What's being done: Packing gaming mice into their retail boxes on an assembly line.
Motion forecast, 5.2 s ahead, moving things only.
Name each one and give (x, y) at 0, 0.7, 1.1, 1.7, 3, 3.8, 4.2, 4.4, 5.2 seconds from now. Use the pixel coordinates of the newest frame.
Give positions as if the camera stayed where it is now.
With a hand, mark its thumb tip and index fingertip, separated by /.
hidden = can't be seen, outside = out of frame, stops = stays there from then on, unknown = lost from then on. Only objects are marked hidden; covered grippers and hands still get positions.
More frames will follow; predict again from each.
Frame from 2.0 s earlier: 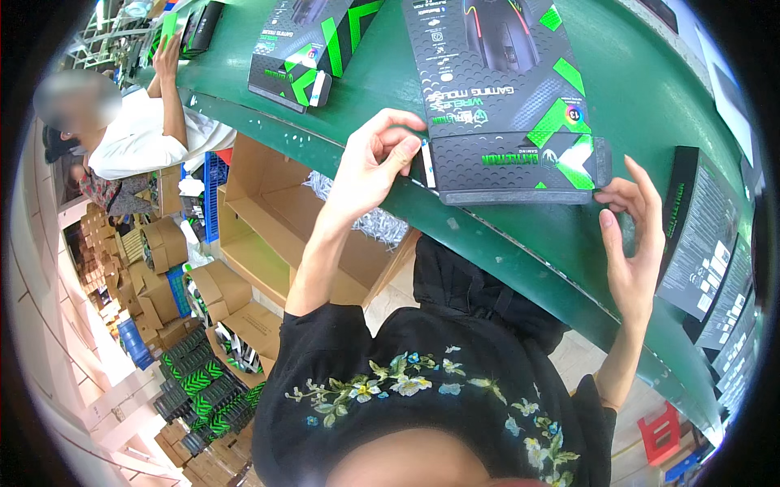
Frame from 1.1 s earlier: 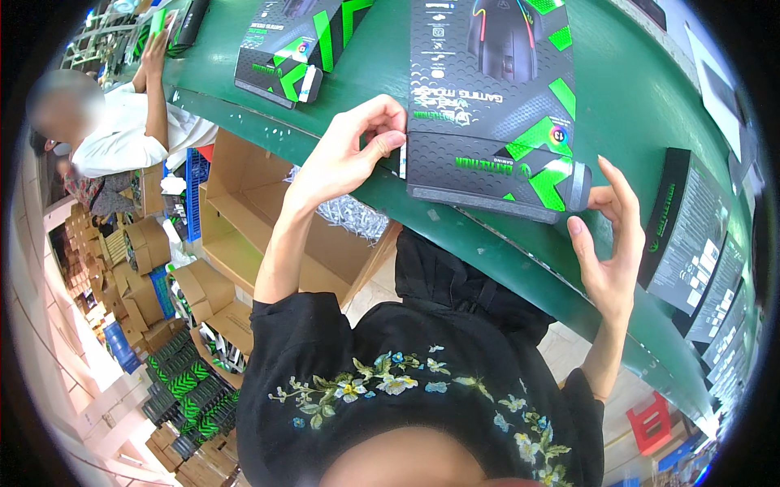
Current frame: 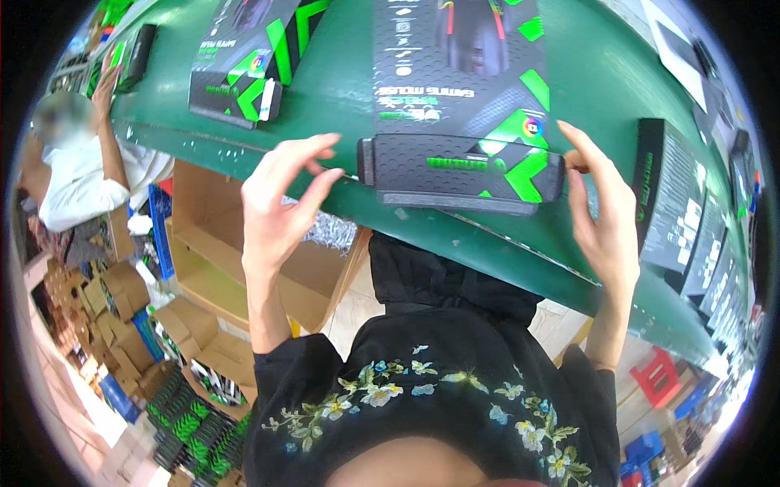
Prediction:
black and green gaming mouse box: (461, 91) (479, 62) (499, 71) (504, 138) (511, 120) (488, 131) (493, 137) (494, 139) (638, 143)
black and green gaming mouse box: (253, 51) (253, 51) (253, 51) (253, 51) (253, 51) (253, 51) (253, 51) (253, 51) (301, 26)
left hand: (335, 173)/(332, 137) (297, 81)/(321, 21) (312, 29)/outside (310, 200)/(359, 147) (392, 158)/(403, 94) (406, 151)/(392, 69) (326, 201)/(379, 124) (330, 187)/(378, 126) (254, 53)/(222, 41)
right hand: (576, 180)/(565, 126) (633, 159)/(616, 103) (683, 127)/(649, 40) (642, 281)/(637, 179) (632, 203)/(619, 149) (627, 184)/(654, 107) (642, 232)/(610, 190) (648, 232)/(630, 111) (679, 115)/(686, 80)

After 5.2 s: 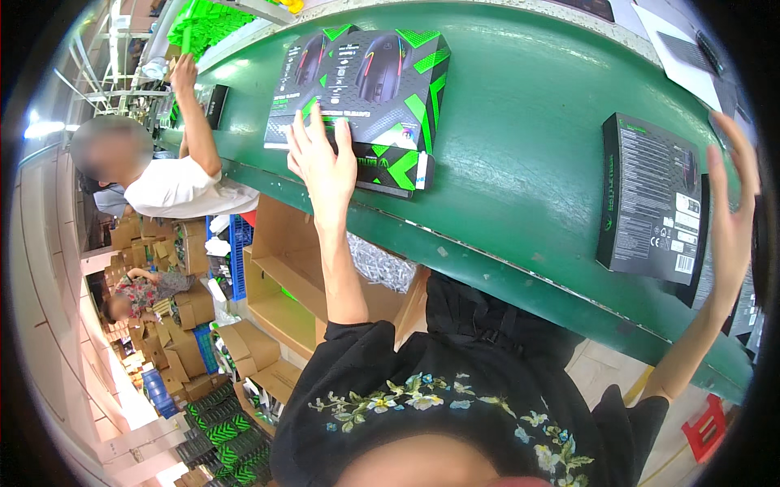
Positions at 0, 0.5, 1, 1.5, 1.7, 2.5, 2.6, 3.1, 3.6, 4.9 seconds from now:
black and green gaming mouse box: (384, 103) (445, 124) (451, 133) (450, 138) (450, 138) (467, 122) (459, 124) (491, 117) (467, 139) (476, 160)
white tape backing strip: hidden (389, 192) (395, 199) (344, 238) (336, 266) hidden hidden hidden hidden hidden
white tape backing strip: (422, 170) (422, 170) (515, 192) (512, 215) (407, 304) hidden hidden hidden hidden hidden
left hand: (348, 126)/(318, 110) (393, 171)/(376, 139) (395, 184)/(388, 176) (348, 233)/(341, 234) (328, 260)/(328, 258) (426, 227)/(435, 182) (413, 231)/(419, 170) (336, 122)/(370, 69) (346, 137)/(357, 95) (421, 195)/(393, 141)
right hand: (686, 154)/(690, 115) (534, 158)/(526, 142) (535, 178)/(540, 172) (540, 237)/(545, 228) (431, 297)/(424, 276) (581, 209)/(550, 172) (593, 194)/(564, 160) (625, 126)/(608, 75) (605, 138)/(568, 80) (555, 183)/(569, 118)

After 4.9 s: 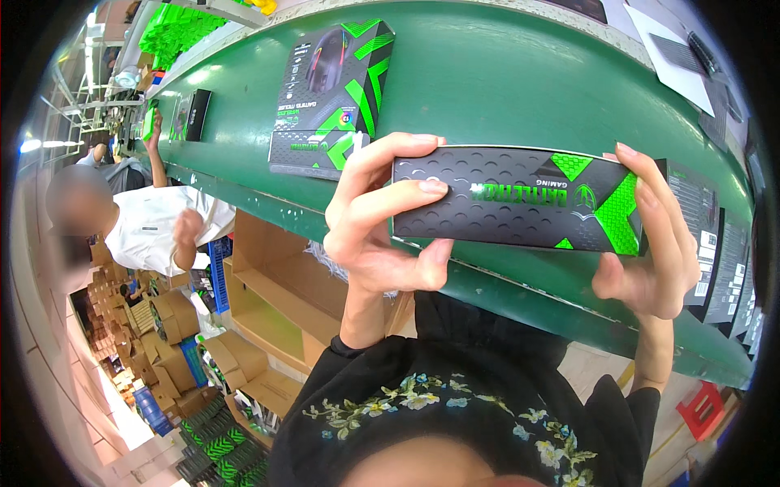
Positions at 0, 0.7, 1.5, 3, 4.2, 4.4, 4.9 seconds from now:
black and green gaming mouse box: (518, 201) (531, 219) (567, 167) (603, 208) stops
black and green gaming mouse box: (331, 97) (331, 97) (331, 97) (433, 153) (432, 152) (432, 152) (441, 154)
white tape backing strip: hidden hidden hidden (400, 232) (392, 213) (385, 219) (333, 273)
white tape backing strip: (324, 159) (324, 159) (324, 159) (479, 221) hidden hidden hidden
left hand: (458, 242)/(430, 179) (459, 272)/(456, 222) (569, 197)/(514, 132) (402, 218)/(396, 210) (390, 190)/(384, 187) (382, 200)/(375, 195) (327, 260)/(326, 264)
right hand: (603, 237)/(630, 172) (625, 262)/(614, 209) (613, 217)/(643, 134) (549, 187)/(540, 175) (398, 341)/(383, 320) (488, 304)/(472, 282) (564, 214)/(547, 164)

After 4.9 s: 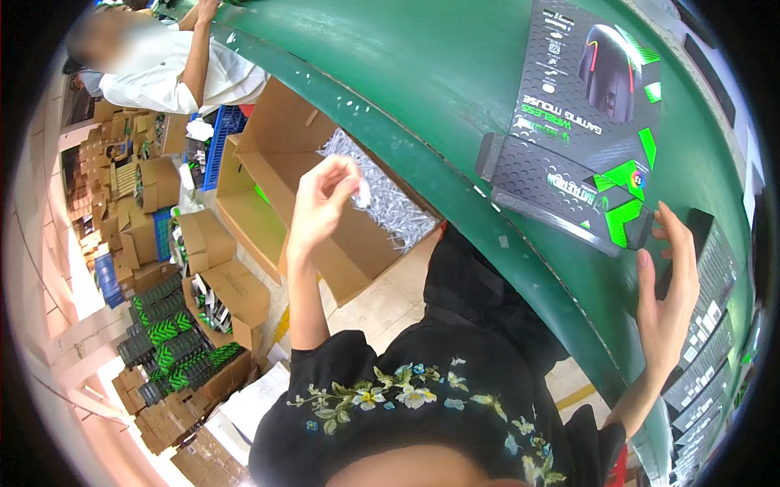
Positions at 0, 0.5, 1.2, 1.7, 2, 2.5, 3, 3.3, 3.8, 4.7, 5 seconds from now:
black and green gaming mouse box: (583, 128) (575, 124) (644, 154) (628, 161) (619, 198) (626, 211) (638, 210) (659, 192) (678, 219) (662, 217) (654, 223)
left hand: (360, 175)/(357, 179) (391, 166)/(385, 136) (491, 65)/(541, 25) (490, 83)/(491, 56) (516, 131)/(548, 158) (561, 208)/(589, 167) (573, 195)/(611, 158) (586, 185)/(608, 118) (568, 171)/(568, 74) (594, 211)/(637, 170) (659, 192)/(655, 104)
right hand: (647, 257)/(662, 205) (626, 250)/(637, 198) (728, 261)/(730, 210) (710, 268)/(721, 200) (722, 312)/(708, 236) (682, 291)/(712, 231) (686, 276)/(719, 227) (700, 254)/(720, 205) (684, 260)/(716, 235) (715, 307)/(728, 222) (752, 248)/(742, 181)

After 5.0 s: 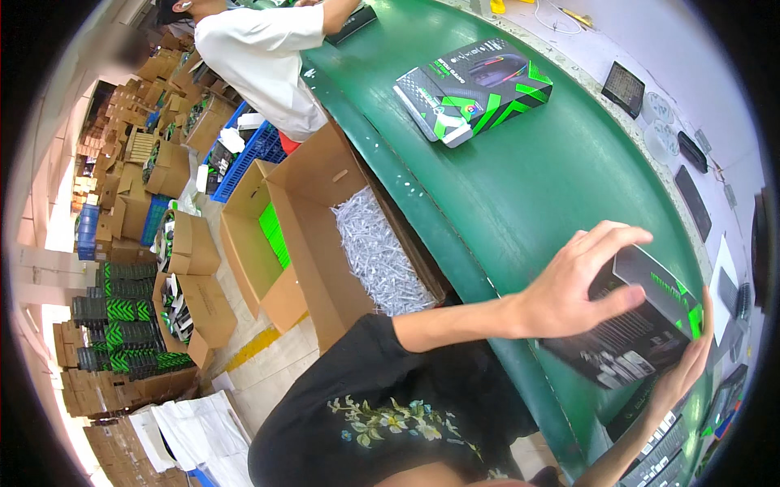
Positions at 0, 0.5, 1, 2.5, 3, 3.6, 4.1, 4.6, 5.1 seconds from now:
black and green gaming mouse box: (628, 317) (628, 345) (642, 359) stops
black and green gaming mouse box: (475, 91) (484, 101) (555, 214) (555, 214) (555, 214) (564, 238) (579, 234) (589, 261) (561, 320)
white tape backing strip: hidden hidden (488, 231) (483, 241) (373, 257) hidden hidden hidden hidden
white tape backing strip: (457, 134) (457, 134) (457, 134) (547, 364) hidden hidden hidden hidden hidden
left hand: (634, 299)/(644, 240) (441, 146)/(461, 114) (537, 313)/(560, 276) (489, 219)/(486, 216) (380, 251)/(380, 249) (458, 242)/(488, 224) (525, 266)/(548, 220) (558, 211)/(568, 136) (494, 286)/(510, 302)
right hand: (706, 335)/(707, 291) (627, 304)/(639, 277) (605, 270)/(612, 251) (551, 373)/(560, 365) (531, 383)/(533, 366) (587, 341)/(612, 299) (650, 310)/(649, 276) (676, 328)/(683, 275) (650, 411)/(639, 350)

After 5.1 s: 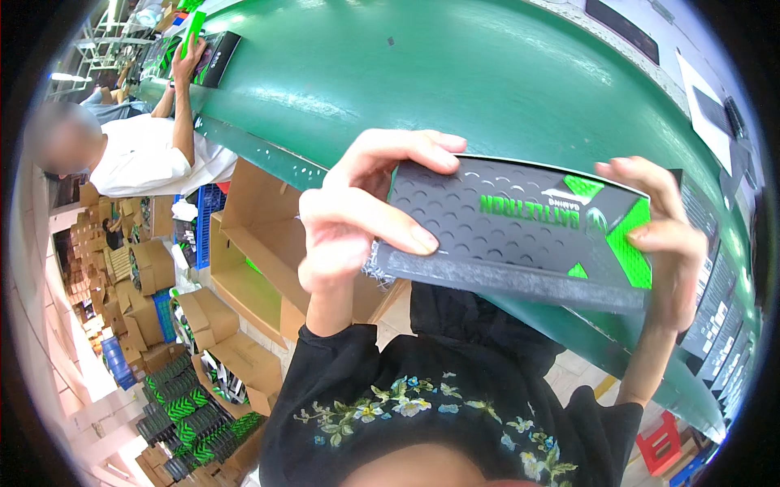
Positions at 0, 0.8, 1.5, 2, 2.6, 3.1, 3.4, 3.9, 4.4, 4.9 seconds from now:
black and green gaming mouse box: (518, 231) (535, 220) (536, 200) (540, 219) (622, 235) (642, 207) stops
left hand: (359, 255)/(408, 255) (474, 244)/(465, 182) (486, 236)/(426, 149) (425, 267)/(454, 175) (628, 114)/(616, 107) (560, 97)/(564, 90) (567, 114)/(570, 105) (538, 92)/(540, 85) stops
right hand: (681, 319)/(635, 234) (622, 253)/(648, 198) (621, 243)/(633, 195) (645, 272)/(628, 215) (711, 176)/(694, 150) (498, 276)/(488, 264) (486, 299)/(480, 291) (463, 340)/(461, 335) stops

